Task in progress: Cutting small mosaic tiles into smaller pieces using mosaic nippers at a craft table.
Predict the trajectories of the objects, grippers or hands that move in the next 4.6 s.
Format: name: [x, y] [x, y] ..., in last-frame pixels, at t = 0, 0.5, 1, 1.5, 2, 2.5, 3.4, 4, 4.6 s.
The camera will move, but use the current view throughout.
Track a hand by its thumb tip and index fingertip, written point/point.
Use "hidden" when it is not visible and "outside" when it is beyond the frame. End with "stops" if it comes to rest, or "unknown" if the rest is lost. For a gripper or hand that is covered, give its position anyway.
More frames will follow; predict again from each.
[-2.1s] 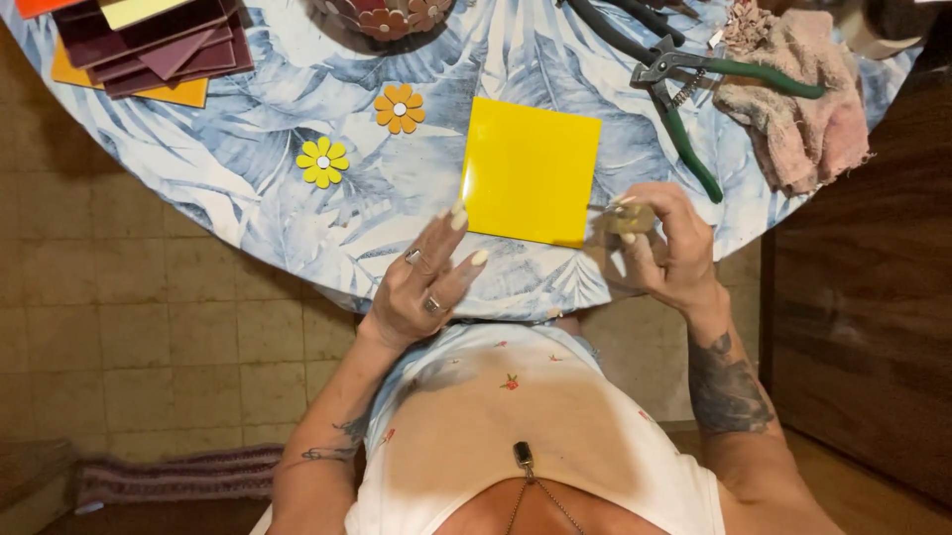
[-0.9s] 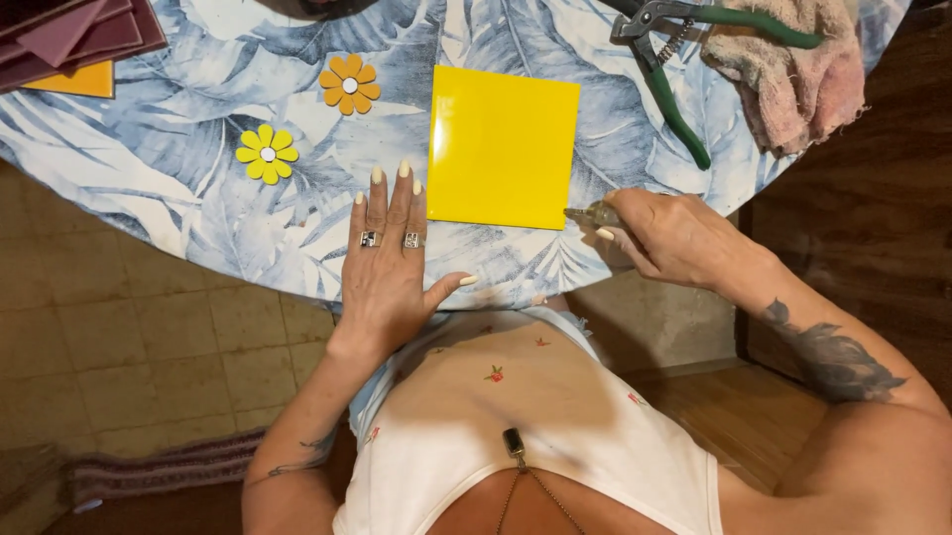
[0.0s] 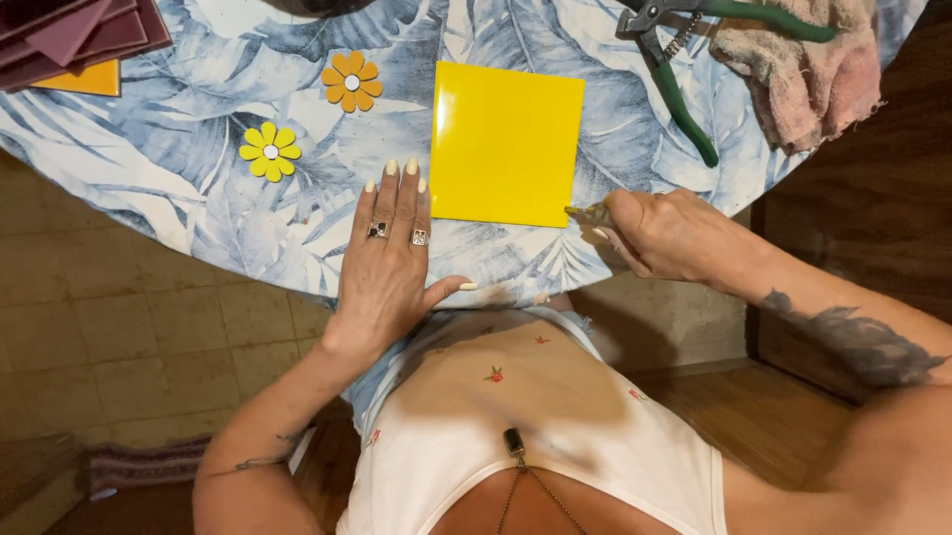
clear-handled glass cutter: [598, 215] [595, 215] [584, 214] [573, 215] [554, 210] [537, 209] [500, 205] [462, 198] [597, 179]
left hand: [473, 283]/[425, 189] [469, 286]/[424, 188] [469, 285]/[424, 187] [472, 286]/[426, 189] [474, 285]/[426, 189] [475, 287]/[426, 189] [469, 287]/[421, 192] [470, 284]/[424, 189] [444, 260]/[404, 188]
right hand: [607, 233]/[621, 218] [608, 231]/[624, 221] [597, 231]/[615, 220] [591, 231]/[603, 222] [572, 232]/[579, 223] [542, 232]/[556, 215] [507, 235]/[525, 210] [469, 227]/[487, 207] [625, 184]/[628, 157]

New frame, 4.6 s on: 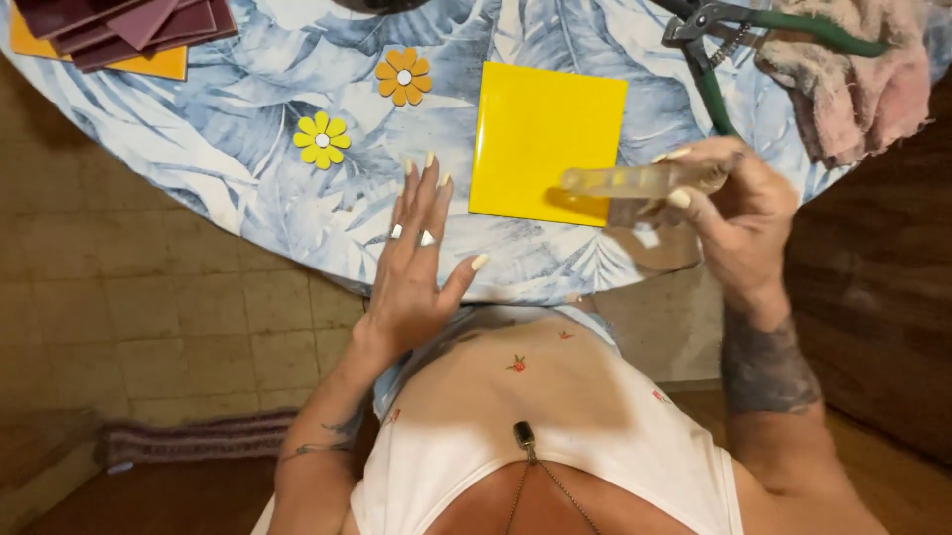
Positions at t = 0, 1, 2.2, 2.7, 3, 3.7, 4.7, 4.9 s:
yellow square tile: [547, 144] [547, 144] [540, 177] [526, 138] [523, 103] [505, 76] [506, 51] [534, 57]
clear-handled glass cutter: [640, 181] [621, 204] outside outside outside outside hidden hidden
black-handled running pliers: hidden outside outside outside outside outside [654, 177] [644, 180]
left hand: [483, 253]/[452, 180] [466, 189]/[459, 141] [479, 200]/[496, 162] [458, 165]/[477, 123] [451, 138]/[479, 100] [449, 120]/[469, 87] [439, 117]/[461, 83] [459, 124]/[484, 88]
right hand: [668, 187]/[673, 161] [666, 192]/[662, 180] outside outside outside [680, 33]/[653, 30] [679, 207]/[699, 221] [672, 207]/[691, 221]

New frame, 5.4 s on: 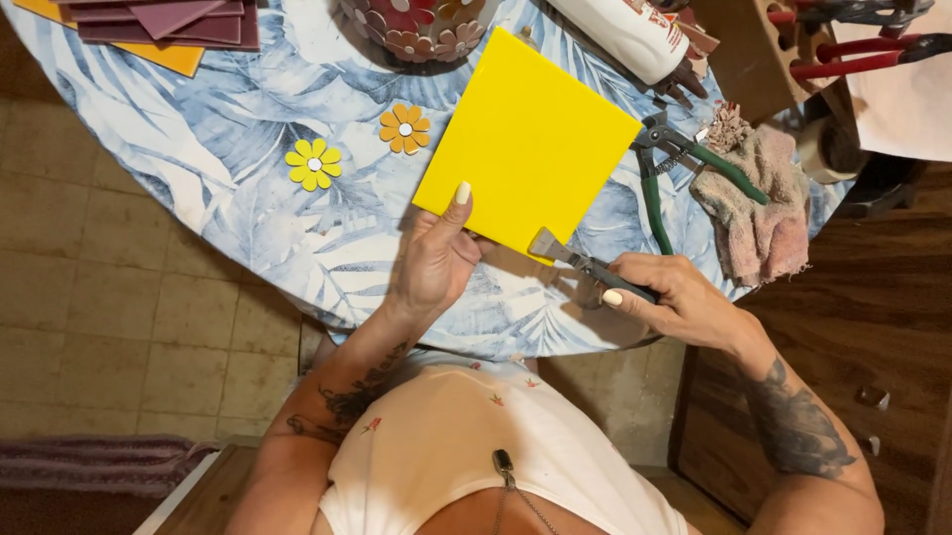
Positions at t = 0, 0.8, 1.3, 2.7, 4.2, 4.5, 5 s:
yellow square tile: [527, 146] [525, 148] [559, 153] [550, 158] [548, 221] [435, 161] outside
black-handled running pliers: [588, 266] [586, 269] [597, 274] [591, 269] [681, 277] [698, 267] [671, 263]
narrow yellow tile strip: hidden hidden hidden [513, 230] [488, 280] stops
left hand: [458, 185]/[482, 159] [456, 187]/[480, 165] [502, 122]/[480, 145] [490, 124]/[468, 155] [488, 194]/[487, 213] [330, 167]/[359, 170] outside
right hand: [609, 290]/[626, 306] [609, 295]/[620, 306] [616, 308]/[649, 313] [612, 303]/[617, 291] [680, 314]/[656, 251] [695, 304]/[678, 242] [675, 283]/[658, 231]

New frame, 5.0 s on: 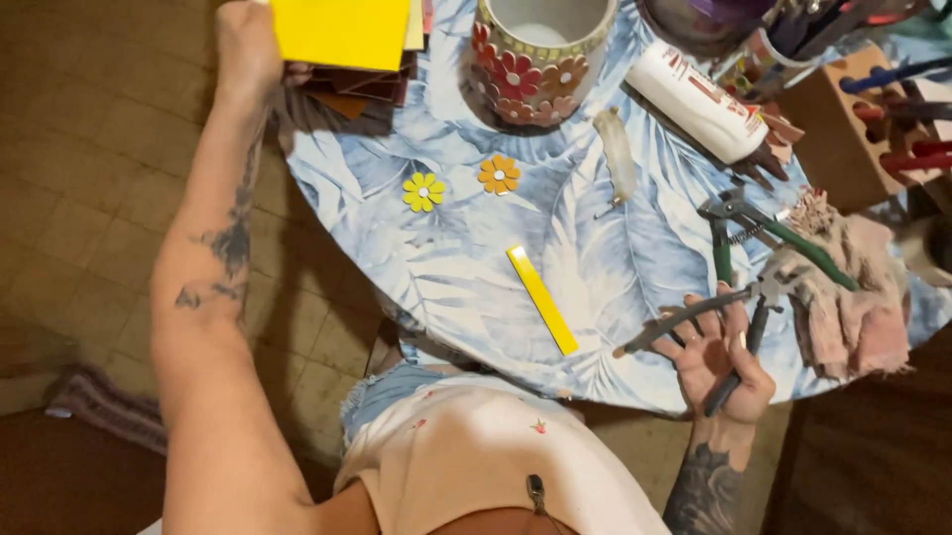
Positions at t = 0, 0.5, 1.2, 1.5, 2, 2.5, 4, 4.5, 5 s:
yellow square tile: [339, 22] [360, 6] outside outside outside outside outside hidden hidden
black-handled running pliers: [732, 315] [736, 308] [727, 210] [660, 139] [661, 168] stops
green-handled mosaic nippers: [750, 230] [750, 230] [750, 230] [750, 230] [750, 221] [856, 250] [636, 281] stops
narrow yellow tile strip: [541, 299] [541, 299] [541, 299] [556, 306] [544, 320] [547, 277] [557, 266] [551, 271] [551, 271]
left hand: outside/[292, 20] outside/[300, 4] [352, 56]/[335, 37] [526, 292]/[551, 278] [530, 294]/[541, 295] [517, 275]/[540, 256] [540, 259]/[567, 258] [534, 262]/[564, 260] [533, 263]/[559, 260]
right hand: [735, 336]/[722, 285] [736, 329]/[722, 281] [701, 244]/[723, 197] [648, 175]/[677, 141] [703, 229]/[748, 236] [865, 306]/[858, 311] [672, 311]/[658, 279] [665, 308]/[651, 279] [658, 302]/[655, 289]

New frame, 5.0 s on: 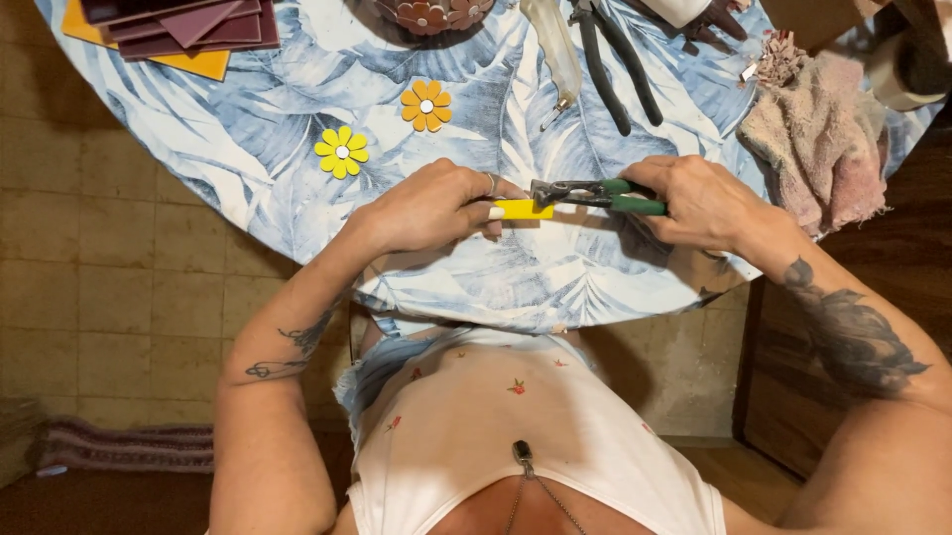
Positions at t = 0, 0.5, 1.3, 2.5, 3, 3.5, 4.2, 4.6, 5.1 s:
narrow yellow tile strip: [512, 210] [509, 204] [507, 204] [506, 207] [496, 208] [502, 211] [501, 212] [492, 209] [493, 210]
left hand: [490, 210]/[518, 195] [480, 204]/[492, 209] [480, 200]/[487, 212] [479, 205]/[488, 211] [473, 205]/[483, 209] [481, 211]/[490, 214] [482, 212]/[490, 215] [471, 208]/[475, 213] [476, 205]/[476, 219]
right hand: [633, 210]/[626, 195] [634, 203]/[645, 208] [637, 211]/[646, 209] [637, 215]/[643, 206] [638, 206]/[645, 200] [624, 219]/[615, 190] [617, 214]/[614, 194] [619, 209]/[621, 199] [630, 207]/[625, 179]

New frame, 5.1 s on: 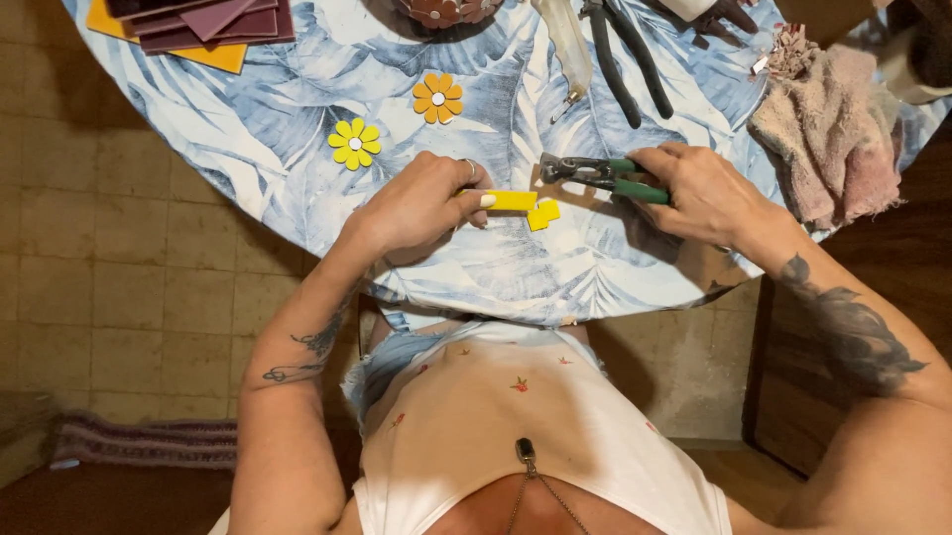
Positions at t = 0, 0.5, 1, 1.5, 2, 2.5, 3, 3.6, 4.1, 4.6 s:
green-handled mosaic nippers: [602, 175] [593, 190] [595, 192] [594, 194] [599, 189] [598, 178] [588, 187] [589, 180] [582, 189] [581, 189]
left hand: [486, 194]/[486, 208] [500, 202]/[499, 210] [502, 202]/[503, 213] [500, 198]/[503, 208] [485, 192]/[492, 197] [487, 190]/[495, 197] [493, 191]/[500, 194] [486, 187]/[499, 190] [496, 195]/[509, 200] [498, 195]/[509, 201]
right hand: [639, 198]/[634, 170] [629, 212]/[620, 178] [632, 214]/[621, 180] [631, 212]/[623, 188] [634, 200]/[636, 190] [629, 200]/[630, 177] [624, 208]/[618, 182] [620, 199]/[623, 186] [614, 208]/[612, 177] [608, 205]/[607, 180]

